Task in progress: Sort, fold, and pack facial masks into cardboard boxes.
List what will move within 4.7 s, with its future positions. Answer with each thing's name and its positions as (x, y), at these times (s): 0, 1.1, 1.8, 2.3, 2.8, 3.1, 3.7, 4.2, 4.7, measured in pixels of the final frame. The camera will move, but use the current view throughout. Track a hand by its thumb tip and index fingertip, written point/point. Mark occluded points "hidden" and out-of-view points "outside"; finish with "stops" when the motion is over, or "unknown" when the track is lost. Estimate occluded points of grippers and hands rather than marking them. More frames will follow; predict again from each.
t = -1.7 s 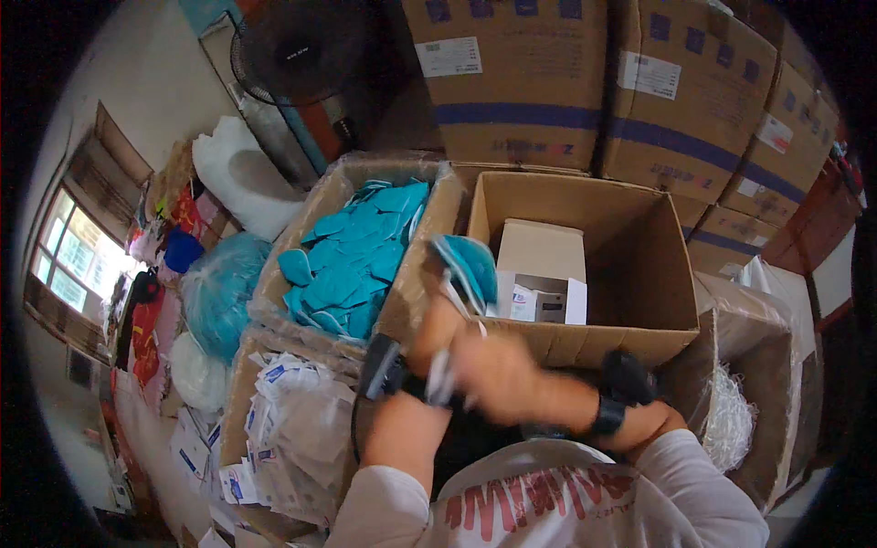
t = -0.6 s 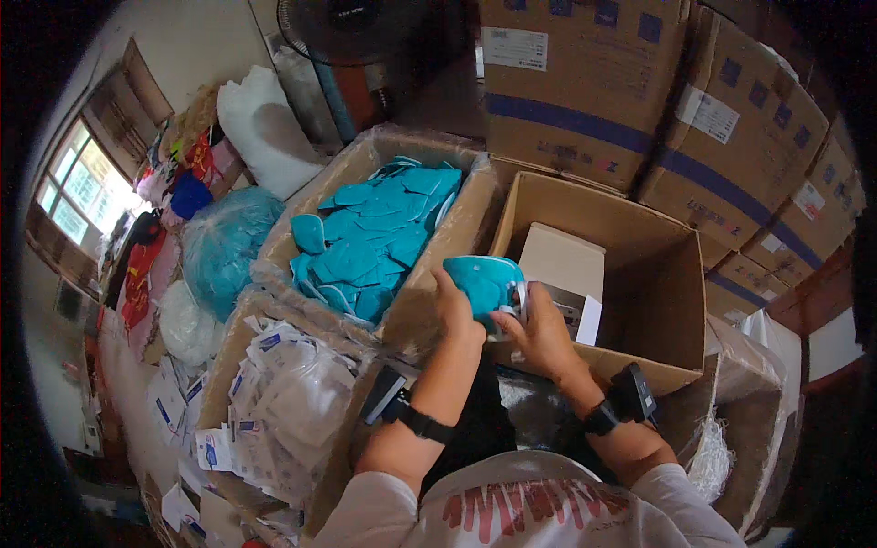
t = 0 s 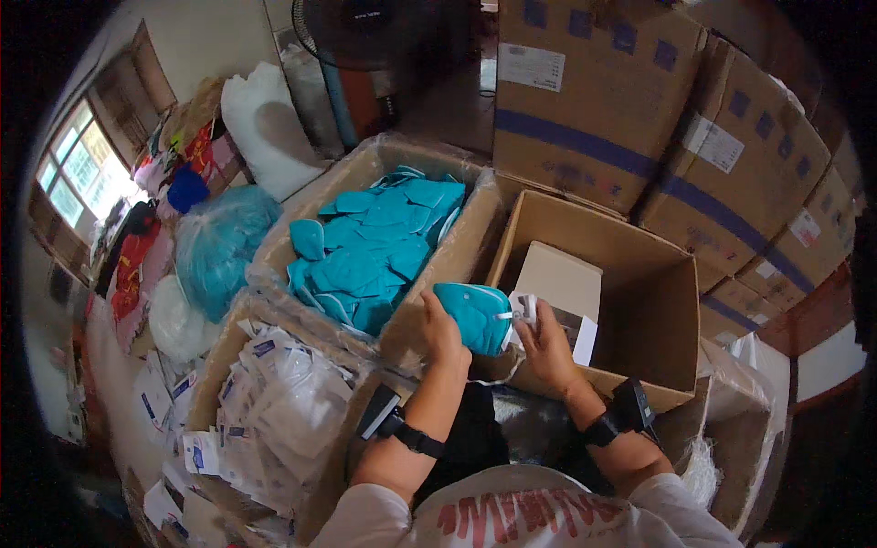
teal folded masks: (474, 315) (433, 282) hidden hidden hidden hidden hidden hidden hidden
white elastic mask straps: (525, 310) (646, 378) hidden hidden hidden hidden hidden hidden hidden
white mask packets with blue labels: hidden hidden (540, 324) (521, 346) (531, 325) (531, 327) (582, 282) (568, 290) (547, 317)
left hand: (420, 289)/(437, 293) (398, 260)/(411, 264) (414, 242)/(409, 235) (516, 322)/(516, 315) (517, 319)/(517, 315) (520, 314)/(519, 313) (547, 273)/(539, 263) (543, 269)/(546, 273) (512, 316)/(508, 302)
right hand: (517, 324)/(522, 312) (669, 371)/(653, 377) (708, 387)/(708, 389) (521, 335)/(526, 328) (535, 332)/(538, 326) (537, 334)/(539, 328) (607, 292)/(601, 284) (625, 287)/(605, 285) (583, 358)/(565, 354)

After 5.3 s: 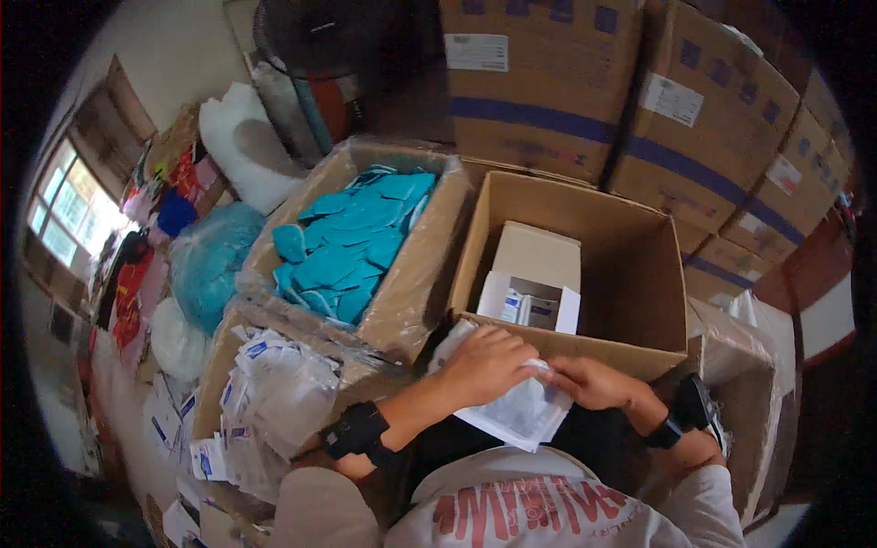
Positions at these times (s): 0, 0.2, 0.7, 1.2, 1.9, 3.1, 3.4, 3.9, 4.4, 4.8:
white mask packets with blue labels: (510, 397) (492, 420) (463, 414) (483, 364) (468, 345) (432, 353) (246, 376) (297, 386) hidden hidden
teal folded masks: hidden hidden (473, 392) (501, 347) (581, 372) (509, 318) (649, 220) (582, 280) (561, 382) (576, 370)
white elastic mask straps: hidden hidden hidden hidden hidden hidden (622, 312) (516, 328) (514, 403) (523, 387)
left hand: (526, 373)/(529, 355) (525, 392)/(514, 386) (454, 363)/(452, 369) (460, 313)/(455, 316) (439, 314)/(434, 310) (400, 324)/(399, 327) (226, 373)/(223, 370) (306, 427)/(300, 431) (519, 352)/(523, 326) (525, 334)/(527, 325)
right hand: (547, 380)/(548, 384) (538, 402)/(548, 397) (500, 444)/(507, 435) (522, 368)/(528, 356) (562, 302)/(554, 300) (539, 287)/(530, 290) (662, 226)/(650, 233) (605, 283)/(596, 294) (570, 362)/(573, 360) (586, 348)/(584, 341)

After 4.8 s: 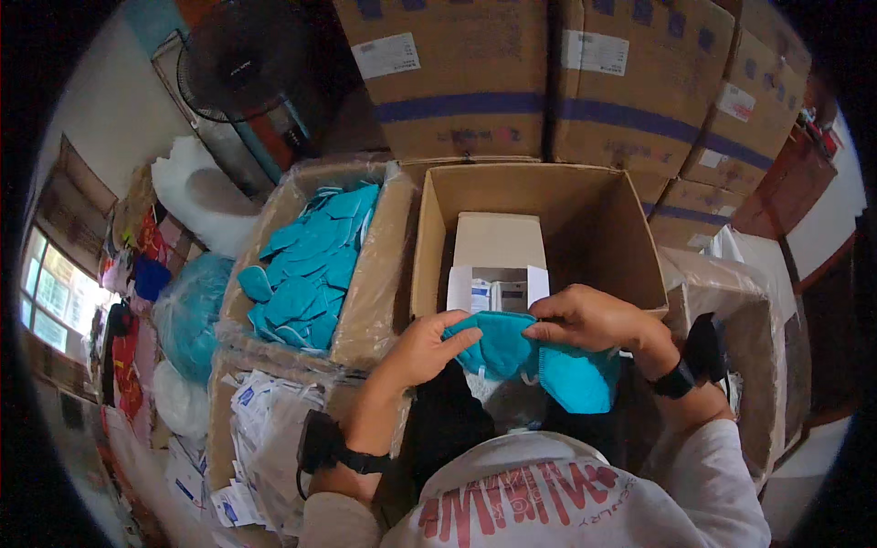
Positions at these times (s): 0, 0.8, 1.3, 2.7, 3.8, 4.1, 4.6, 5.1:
teal folded masks: (534, 356) (484, 329) (476, 331) (460, 333) (392, 402) (411, 481) (438, 477) (442, 432)
white elastic mask straps: (482, 384) (543, 369) (472, 396) (474, 386) (475, 369) (498, 403) (499, 438) (518, 460)
left hand: (473, 330)/(477, 319) (460, 327)/(458, 307) (457, 328)/(455, 309) (432, 332)/(433, 323) (439, 344)/(427, 342) (484, 454)/(475, 448) (504, 451)/(493, 457) (508, 474)/(496, 478)
right hand: (537, 333)/(536, 325) (506, 309)/(506, 295) (511, 307)/(516, 310) (497, 322)/(483, 321) (539, 365)/(538, 373) (523, 372)/(524, 366) (521, 441)/(524, 440) (634, 440)/(636, 446)

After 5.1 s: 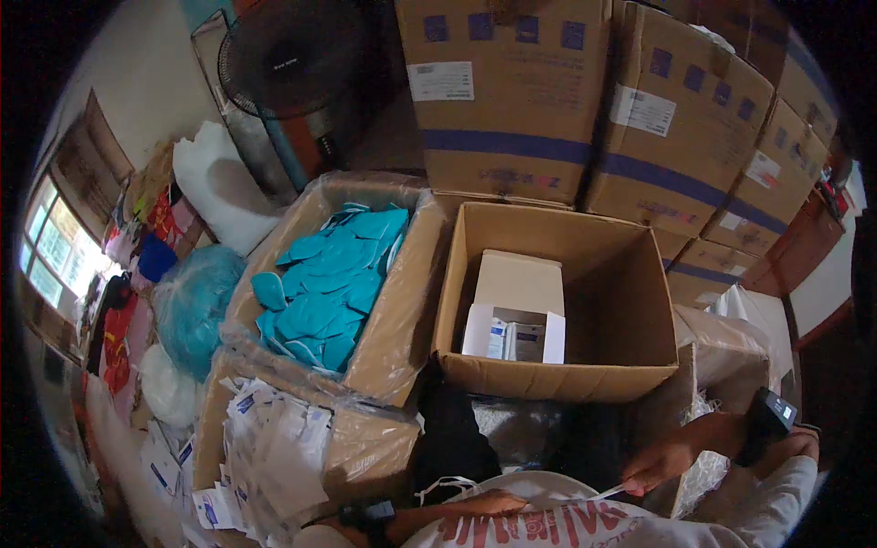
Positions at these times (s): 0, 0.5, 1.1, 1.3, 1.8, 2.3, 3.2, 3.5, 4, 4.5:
teal folded masks: (463, 472) (485, 410) (444, 348) (440, 354) (438, 354) (431, 347) (433, 340) (398, 340) (424, 361) (387, 331)
white elastic mask straps: (528, 501) (525, 419) (488, 359) (488, 363) (472, 362) (465, 343) (479, 370) (461, 357) (471, 375) (463, 366)
left hand: (516, 514)/(503, 517) (460, 303)/(475, 339) (410, 239)/(424, 266) (403, 242)/(418, 269) (405, 230)/(421, 262) (400, 223)/(416, 256) (466, 230)/(472, 274) (385, 227)/(405, 263) (380, 210)/(407, 256) (320, 193)/(354, 225)
right hand: (640, 488)/(640, 494) (607, 334)/(596, 357) (521, 387)/(487, 432) (510, 402)/(491, 418) (490, 386)/(484, 390) (479, 383)/(478, 377) (478, 387)/(467, 386) (485, 376)/(480, 383) (484, 363)/(461, 372) (505, 397)/(488, 416)

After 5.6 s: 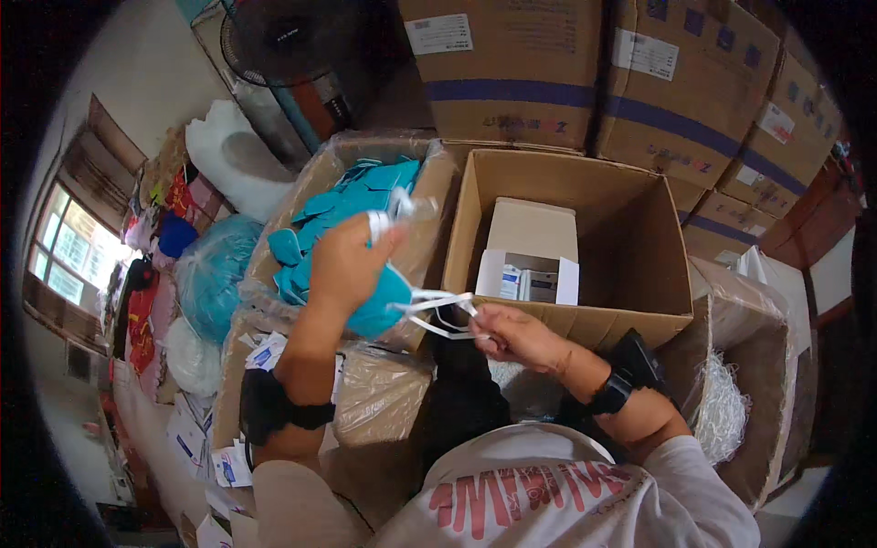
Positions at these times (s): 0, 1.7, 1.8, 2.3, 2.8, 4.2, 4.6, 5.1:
teal folded masks: (380, 301) (482, 429) (484, 425) (466, 437) hidden hidden (421, 287) (460, 305)
white elastic mask straps: (436, 308) (466, 360) (474, 360) (537, 442) (534, 427) hidden (464, 295) (484, 306)
left hand: (401, 224)/(391, 234) (484, 363)/(492, 369) (488, 361)/(489, 366) (536, 446)/(528, 441) (538, 436)/(528, 432) (465, 267)/(476, 282) (371, 228)/(394, 236) (397, 231)/(422, 240)
right hand: (477, 316)/(472, 335) (496, 382)/(493, 391) (496, 376)/(494, 382) (558, 454)/(559, 459) (666, 409)/(665, 416) (458, 341)/(467, 359) (462, 401)/(471, 407) (474, 322)/(471, 311)

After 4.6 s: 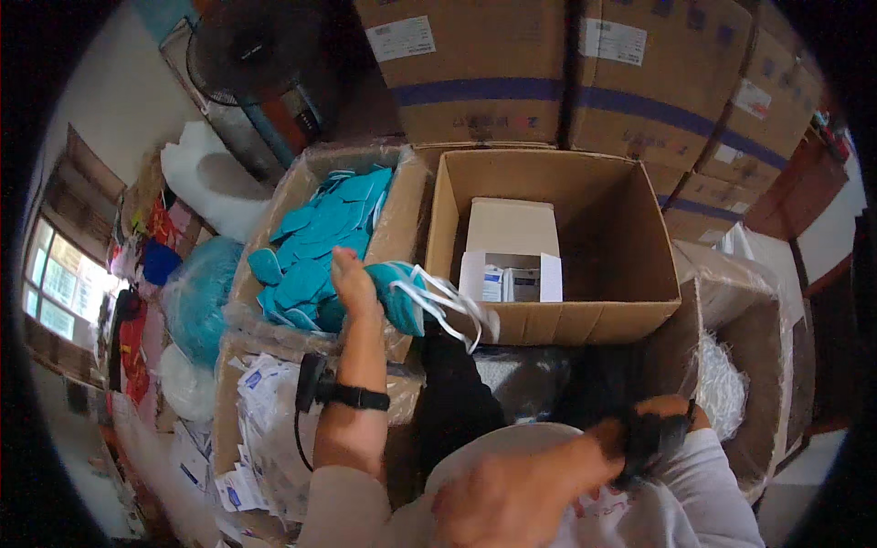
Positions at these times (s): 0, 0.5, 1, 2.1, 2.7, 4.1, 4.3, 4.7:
teal folded masks: (404, 295) (445, 310) (463, 320) (313, 285) stops
white elastic mask straps: (445, 301) (465, 313) (485, 287) hidden hidden hidden hidden hidden
white mask packets with blue labels: hidden hidden hidden (495, 288) (495, 288) (480, 373) (481, 385) (465, 405)
left hand: (346, 242)/(370, 247) (372, 243)/(398, 250) (409, 259)/(425, 273) (282, 261)/(279, 261) (428, 318)/(434, 315) (492, 336)/(490, 320) (495, 360)/(486, 358) (486, 373)/(480, 373)
right hand: (448, 413)/(458, 418) (455, 330)/(452, 319) (481, 305)/(475, 306) (679, 301)/(685, 307) (506, 320)/(508, 320) (511, 341)/(513, 336) (510, 360)/(515, 354) (501, 381)/(513, 369)

